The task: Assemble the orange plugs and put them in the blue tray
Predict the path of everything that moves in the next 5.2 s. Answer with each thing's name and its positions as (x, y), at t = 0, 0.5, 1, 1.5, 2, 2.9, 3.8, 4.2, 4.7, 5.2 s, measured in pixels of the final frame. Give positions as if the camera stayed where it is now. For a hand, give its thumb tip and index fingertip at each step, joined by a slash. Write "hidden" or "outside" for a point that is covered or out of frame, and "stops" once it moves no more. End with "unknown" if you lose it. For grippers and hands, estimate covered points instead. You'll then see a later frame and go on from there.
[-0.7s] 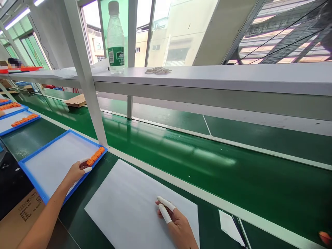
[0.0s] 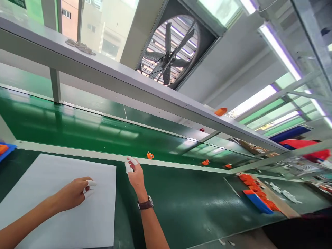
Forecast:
orange plug: (150, 156) (144, 154) (81, 189) (77, 181) (80, 175) (83, 178) (84, 176) (79, 176) outside outside
left hand: (92, 192)/(96, 192) (91, 188)/(89, 195) (86, 181)/(94, 176) (84, 191)/(88, 182) (83, 179)/(85, 178) (82, 185)/(87, 176) (83, 178)/(88, 174) (84, 184)/(85, 173) outside outside
right hand: (128, 164)/(128, 157) (142, 151)/(144, 149) (93, 186)/(85, 173) (90, 183)/(87, 175) (87, 185)/(86, 177) (87, 184)/(86, 174) (94, 176)/(88, 173) (92, 178)/(88, 175) (90, 181)/(86, 178) (90, 182)/(87, 177)

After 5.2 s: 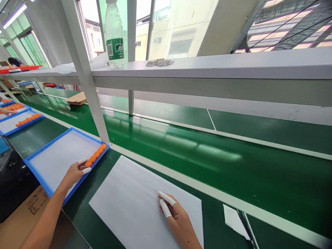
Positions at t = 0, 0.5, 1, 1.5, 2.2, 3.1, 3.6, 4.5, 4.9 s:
orange plug: outside outside outside outside outside outside outside (256, 195) (179, 207)
left hand: (92, 168)/(90, 159) (132, 182)/(136, 176) (172, 193)/(166, 199) (167, 187)/(165, 191) (166, 187)/(165, 193) (170, 191)/(170, 197) (167, 195)/(171, 196) (171, 210)/(178, 205) (170, 199)/(175, 192)
right hand: (162, 203)/(158, 194) (163, 202)/(157, 195) (166, 201)/(161, 201) (162, 199)/(157, 195) (163, 199)/(158, 196) (175, 180)/(170, 176) (200, 180)/(199, 173) (243, 198)/(255, 189) (175, 208)/(170, 184)

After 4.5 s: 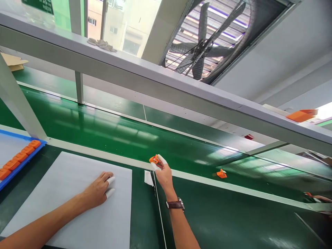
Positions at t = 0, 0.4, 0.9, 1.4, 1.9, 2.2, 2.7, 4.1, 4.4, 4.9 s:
orange plug: (155, 160) (97, 193) (97, 176) (93, 179) (93, 178) (98, 174) (101, 177) (103, 178) (105, 178) (105, 180)
left hand: (111, 188)/(117, 182) (108, 181)/(114, 173) (102, 183)/(106, 172) (101, 187)/(106, 181) (103, 181)/(105, 178) (102, 181)/(108, 175) (103, 184)/(110, 175) (104, 193)/(108, 177) (102, 186)/(108, 178) (103, 186)/(109, 180)
right hand: (152, 162)/(157, 155) (113, 186)/(110, 168) (108, 185)/(107, 174) (108, 185)/(106, 178) (106, 187)/(103, 178) (109, 185)/(106, 176) (108, 184)/(108, 174) (106, 185)/(108, 173) (107, 184)/(107, 177) (106, 186)/(107, 175)

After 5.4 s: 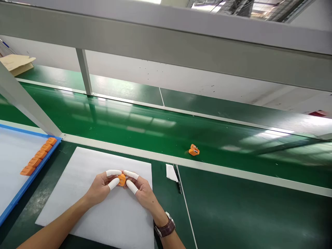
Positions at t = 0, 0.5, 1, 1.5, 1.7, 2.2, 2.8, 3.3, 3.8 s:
orange plug: (122, 180) (110, 170) (8, 185) (19, 182) stops
orange plug: (194, 150) (194, 150) (194, 150) (194, 150) (194, 150) (194, 150) (147, 147) (83, 205) (98, 193)
left hand: (119, 179)/(123, 173) (113, 178)/(112, 163) (11, 188)/(9, 179) (21, 187)/(15, 176) (6, 185)/outside (109, 199)/(123, 197) (117, 190)/(123, 190) (110, 179)/(117, 171) (116, 185)/(120, 173)
right hand: (128, 181)/(123, 172) (127, 181)/(123, 173) (124, 184)/(121, 176) (123, 185)/(121, 177) (123, 185)/(120, 177) (136, 175)/(133, 166) (145, 146)/(148, 137) (122, 181)/(115, 169) (123, 186)/(120, 177)

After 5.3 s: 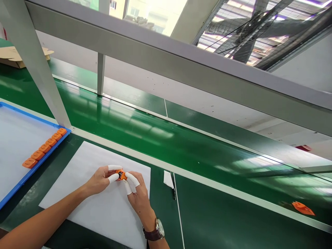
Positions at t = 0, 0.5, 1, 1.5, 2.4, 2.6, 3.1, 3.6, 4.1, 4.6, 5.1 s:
orange plug: (121, 176) (127, 174) (128, 173) (130, 170) (135, 169) (135, 169) (134, 171) (135, 174) (137, 170) (138, 169) (140, 170)
left hand: (120, 175)/(125, 170) (121, 178)/(127, 170) (121, 178)/(128, 170) (123, 177)/(127, 172) (123, 176)/(125, 170) (122, 175)/(125, 171) (121, 174)/(123, 169) (122, 176)/(126, 170) (123, 179)/(128, 174) (124, 183)/(128, 169) (122, 180)/(127, 173)
right hand: (127, 182)/(126, 174) (126, 182)/(125, 173) (125, 179)/(125, 168) (128, 177)/(127, 166) (129, 183)/(125, 173) (134, 178)/(131, 171) (136, 173)/(134, 167) (131, 177)/(129, 168) (125, 181)/(126, 169) (127, 179)/(129, 167) (128, 180)/(129, 167)

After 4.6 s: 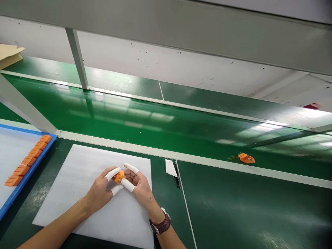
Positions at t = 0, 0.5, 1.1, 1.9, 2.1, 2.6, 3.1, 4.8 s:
orange plug: (119, 177) (120, 178) (122, 177) (120, 177) (120, 178) (120, 177) (121, 176) outside
left hand: (120, 184)/(122, 168) (117, 181)/(122, 173) (118, 181)/(124, 174) (116, 180)/(122, 168) (115, 181)/(123, 170) (119, 179)/(122, 173) (117, 179)/(121, 172) outside

